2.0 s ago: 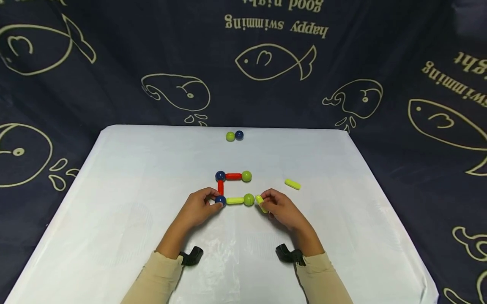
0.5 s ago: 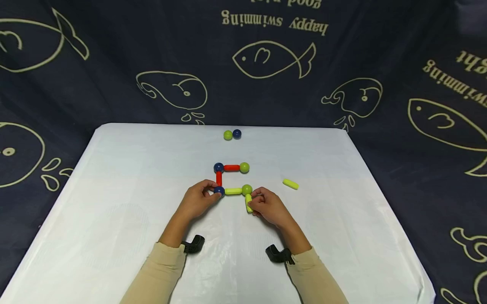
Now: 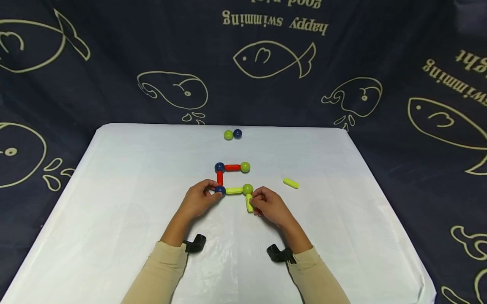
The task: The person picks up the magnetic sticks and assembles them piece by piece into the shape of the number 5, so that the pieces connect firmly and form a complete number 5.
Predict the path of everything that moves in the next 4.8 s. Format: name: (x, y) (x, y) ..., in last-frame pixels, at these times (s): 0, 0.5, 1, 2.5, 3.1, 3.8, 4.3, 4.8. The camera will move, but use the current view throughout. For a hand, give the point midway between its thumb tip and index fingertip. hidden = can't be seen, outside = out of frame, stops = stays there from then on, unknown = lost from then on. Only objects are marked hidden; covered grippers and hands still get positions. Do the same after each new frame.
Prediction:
green magnetic ball: (228, 135) (228, 135) (228, 135) (228, 135) (228, 135) (230, 139) (227, 141) (225, 148)
left hand: (220, 192) (220, 192) (220, 192) (218, 156) (225, 138) (229, 138) (228, 140) (226, 149)
right hand: (251, 200) (254, 195) (249, 188) stops

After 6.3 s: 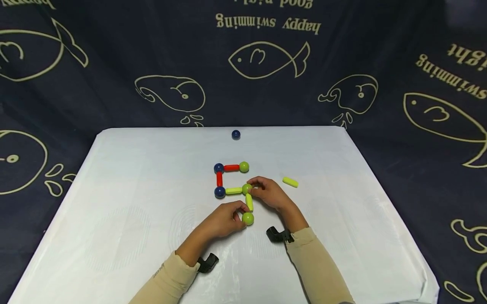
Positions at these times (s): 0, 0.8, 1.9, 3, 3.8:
yellow-green magnetic stick: (290, 182) (290, 182) (290, 182) (290, 181) (264, 192)
left hand: (247, 220) (231, 200) (220, 190) stops
right hand: (248, 188) (248, 188) (248, 189) (294, 184) (265, 194)

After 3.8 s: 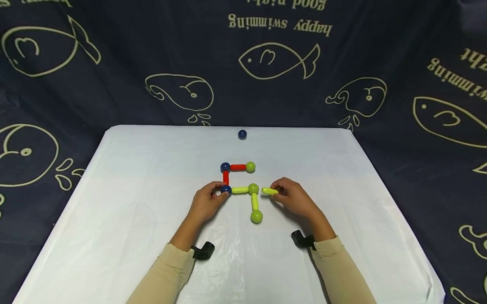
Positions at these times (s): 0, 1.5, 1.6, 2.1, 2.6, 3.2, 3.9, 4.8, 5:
yellow-green magnetic stick: (270, 192) (244, 216) stops
right hand: (272, 194) (246, 219) (246, 218) (252, 217) (257, 218) stops

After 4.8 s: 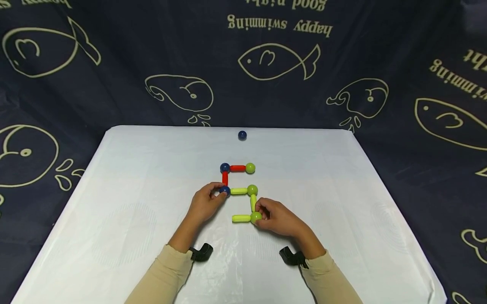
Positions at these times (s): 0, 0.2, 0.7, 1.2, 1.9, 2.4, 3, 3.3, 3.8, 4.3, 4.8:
blue magnetic ball: (242, 135) (242, 135) (242, 135) (242, 135) (241, 138) (235, 146) (213, 173) (220, 205) (223, 216) stops
left hand: (225, 190) (224, 189) (224, 164) (240, 140) (241, 138) (237, 146) (216, 175) (221, 206) (225, 219) stops

